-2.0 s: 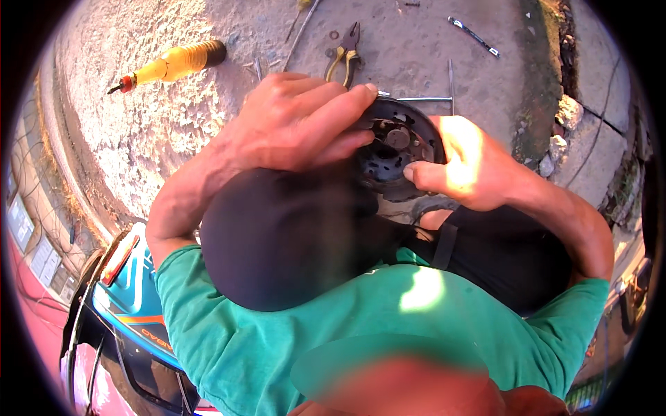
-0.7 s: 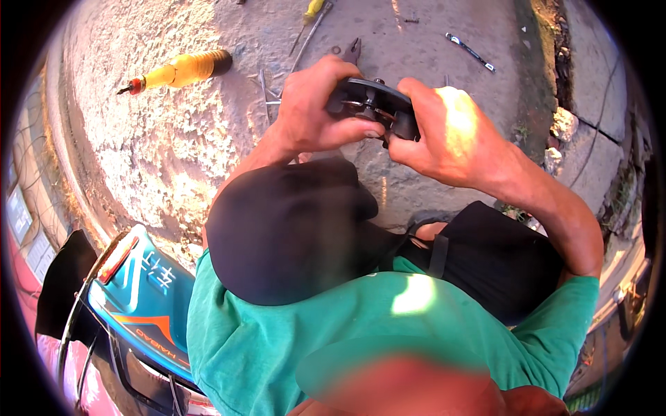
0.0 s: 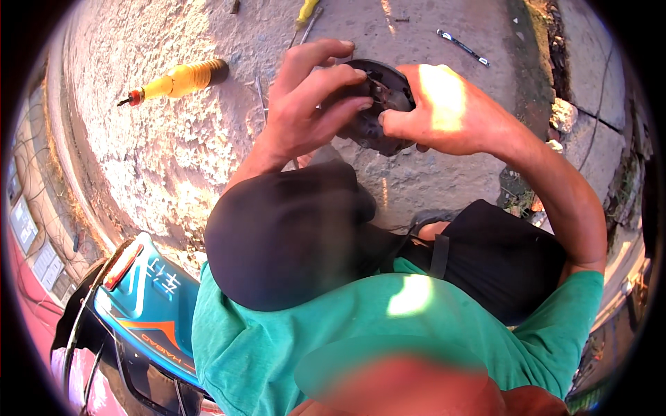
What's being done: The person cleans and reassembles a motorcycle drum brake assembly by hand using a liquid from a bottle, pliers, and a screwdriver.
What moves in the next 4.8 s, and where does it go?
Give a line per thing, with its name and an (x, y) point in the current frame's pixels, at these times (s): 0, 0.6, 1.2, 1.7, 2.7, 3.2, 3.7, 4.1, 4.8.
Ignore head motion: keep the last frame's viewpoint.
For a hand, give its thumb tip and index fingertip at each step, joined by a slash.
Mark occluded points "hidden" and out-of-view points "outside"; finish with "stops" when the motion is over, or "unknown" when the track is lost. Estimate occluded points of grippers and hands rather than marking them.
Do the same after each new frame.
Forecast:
round black drum brake assembly: (375, 106) (409, 62) (410, 55) (415, 55) (409, 62) (410, 54) (410, 64) (393, 63) (387, 56)
pliers with yellow and black handles: (341, 49) (341, 49) (374, 48) (393, 54) (388, 53) (380, 43) (349, 73) (337, 90) (337, 90)
left hand: (361, 99)/(359, 68) (336, 107)/(325, 78) (370, 86)/(367, 64) (375, 62)/(371, 70) (371, 61)/(365, 67) (365, 62)/(360, 69) (343, 85)/(325, 74) (360, 49)/(352, 35) (365, 39)/(371, 45)
right hand: (395, 119)/(400, 103) (415, 64)/(422, 73) (423, 53)/(435, 53) (420, 53)/(429, 56) (418, 55)/(433, 62) (418, 60)/(432, 65) (420, 65)/(428, 70) (410, 54)/(413, 69) (407, 28)/(411, 59)

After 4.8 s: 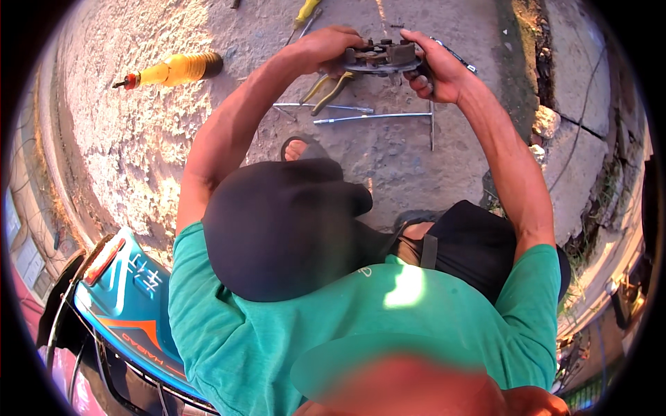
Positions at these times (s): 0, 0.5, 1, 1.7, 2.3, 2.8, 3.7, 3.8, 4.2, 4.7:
round black drum brake assembly: (381, 58) (378, 39) (371, 47) (390, 131) (406, 140) (400, 156) (385, 99) (379, 99) (351, 92) (333, 106)
left hand: (360, 42)/(365, 48) (356, 36)/(369, 52) (350, 29)/(348, 10) (370, 130)/(367, 97) (381, 139)/(387, 97) (367, 149)/(381, 113) (375, 113)/(372, 68) (369, 113)/(366, 70) (343, 97)/(339, 69) (308, 85)/(331, 77)
right hand: (402, 33)/(404, 62) (404, 12)/(401, 50) (386, 40)/(383, 55) (409, 142)/(426, 131) (430, 160)/(441, 136) (418, 174)/(419, 144) (405, 125)/(416, 97) (399, 129)/(407, 99) (397, 112)/(392, 85) (346, 28)/(345, 14)

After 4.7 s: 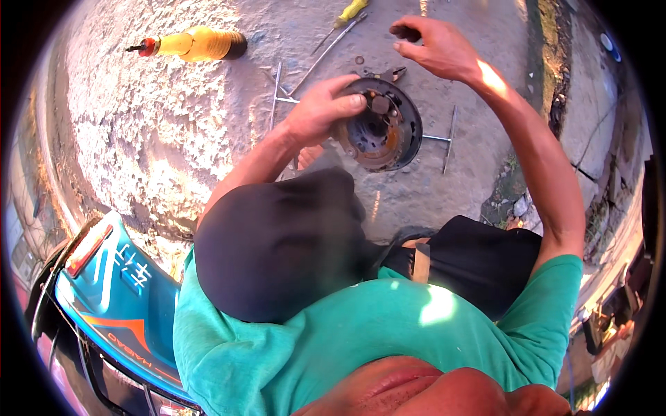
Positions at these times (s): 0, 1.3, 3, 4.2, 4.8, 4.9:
round black drum brake assembly: (377, 124) (322, 78) (320, 100) (344, 107) (351, 112) (347, 116)
yellow-handled screwdriver: (347, 16) (412, 93) (437, 103) (474, 115) (427, 123) (424, 126)
left hand: (360, 98)/(376, 91) (319, 79)/(308, 68) (307, 111)/(310, 80) (342, 112)/(338, 82) (356, 105)/(347, 83) (358, 107)/(345, 83)
right hand: (399, 43)/(398, 28) (446, 117)/(443, 101) (472, 128)/(463, 96) (504, 136)/(500, 110) (451, 146)/(451, 126) (446, 145)/(447, 127)

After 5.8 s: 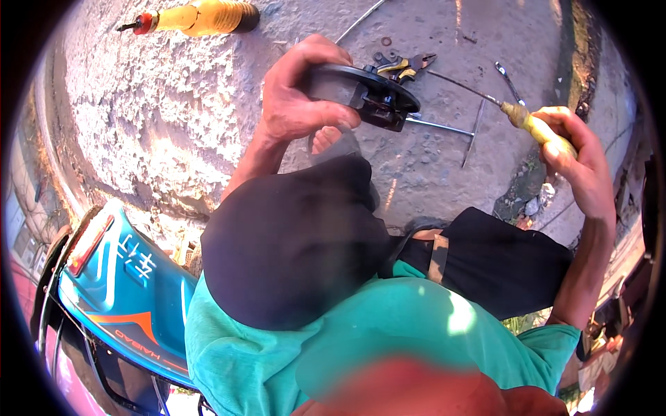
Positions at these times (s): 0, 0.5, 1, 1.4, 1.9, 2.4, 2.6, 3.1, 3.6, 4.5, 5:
round black drum brake assembly: (364, 96) (363, 77) (385, 64) (430, 55) (504, 65) (543, 74) (542, 66) (527, 68) (516, 66) (521, 58) (500, 61)
pliers with yellow and black handles: (406, 69) (406, 69) (402, 69) (400, 69) (398, 69) (403, 71) (450, 99) (483, 109) (485, 113) (391, 30) (419, 66)
yellow-handled screwdriver: (523, 119) (508, 109) (470, 87) (463, 84) (455, 81) stops
left hand: (357, 127)/(346, 63) (362, 97)/(338, 50) (377, 70)/(352, 39) (400, 54)/(394, 38) (382, 97)/(391, 72) (405, 107)/(398, 105) (439, 141)/(452, 126) (454, 151)/(483, 138) (444, 145)/(460, 158) (388, 67)/(382, 53) (413, 116)/(414, 107)
right hand: (544, 151)/(534, 121) (528, 128)/(518, 109) (483, 107)/(486, 81) (453, 59)/(436, 41) (506, 89)/(517, 63) (538, 92)/(557, 74) (536, 85)/(556, 68) (524, 85)/(547, 66) (509, 85)/(530, 61) (517, 74)/(535, 59) (506, 72)/(508, 58)

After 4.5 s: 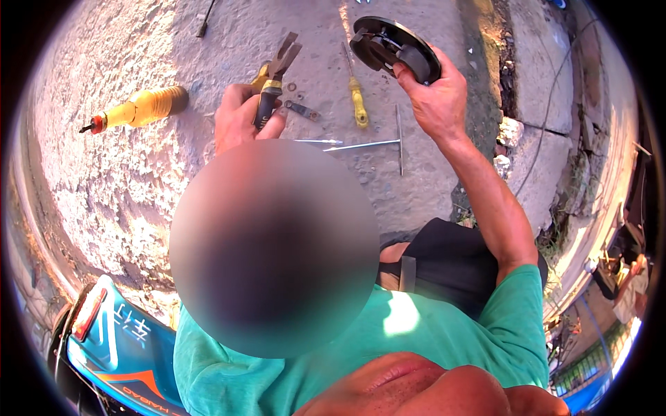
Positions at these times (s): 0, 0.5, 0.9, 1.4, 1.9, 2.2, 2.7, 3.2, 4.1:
round black drum brake assembly: (394, 49) (379, 63) (377, 66) (373, 82) (371, 82) (363, 88) (370, 62) (366, 63) (368, 53)
pliers with yellow and black handles: (272, 81) (307, 101) (330, 81) (303, 81) (297, 76) (322, 95) (300, 116) (308, 109) (289, 91)
left hand: (278, 114)/(273, 103) (315, 147)/(316, 138) (318, 118)/(313, 117) (310, 112)/(304, 109) (306, 106)/(308, 104) (321, 121)/(316, 130) (299, 155)/(301, 136) (312, 154)/(311, 141) (315, 116)/(307, 107)
right hand: (394, 67)/(410, 43) (384, 70)/(387, 56) (381, 68)/(381, 58) (379, 82)/(377, 72) (376, 86)/(376, 73) (365, 96)/(369, 83) (374, 83)/(387, 52) (374, 87)/(379, 47) (376, 65)/(380, 50)

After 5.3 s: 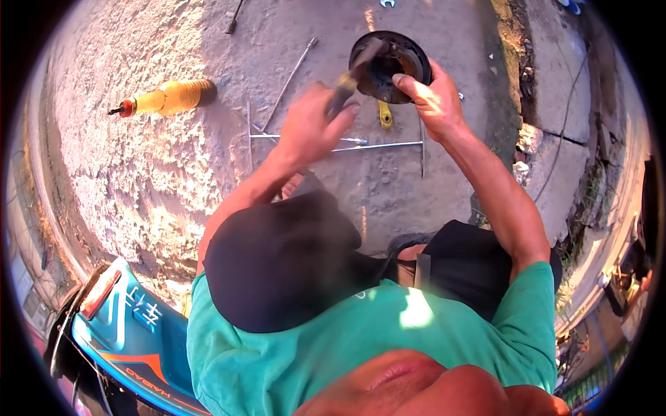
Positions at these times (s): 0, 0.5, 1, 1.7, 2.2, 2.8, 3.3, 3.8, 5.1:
round black drum brake assembly: (390, 67) (394, 70) (385, 62) (369, 72) (364, 71) (371, 90) (403, 125) (472, 84) (431, 82)
pliers with yellow and black handles: (348, 82) (327, 90) (306, 103) (290, 118) stops
flat dark metal brake lever arm: (328, 106) (328, 106) (328, 106) (328, 106) (328, 106) (328, 106) (328, 106) (328, 106) (384, 85)
left hand: (351, 112)/(339, 109) (341, 111)/(328, 110) (317, 105)/(298, 83) (373, 112)/(331, 44) (378, 109)/(331, 44) (346, 133)/(337, 50) (378, 159)/(379, 93) (320, 80)/(311, 68) (378, 73)/(378, 84)
right hand: (396, 78)/(398, 60) (400, 80)/(403, 66) (389, 84)/(398, 52) (383, 101)/(385, 58) (373, 107)/(377, 60) (409, 57)/(377, 76) (433, 103)/(397, 101) (499, 89)/(481, 72) (454, 76)/(436, 66)

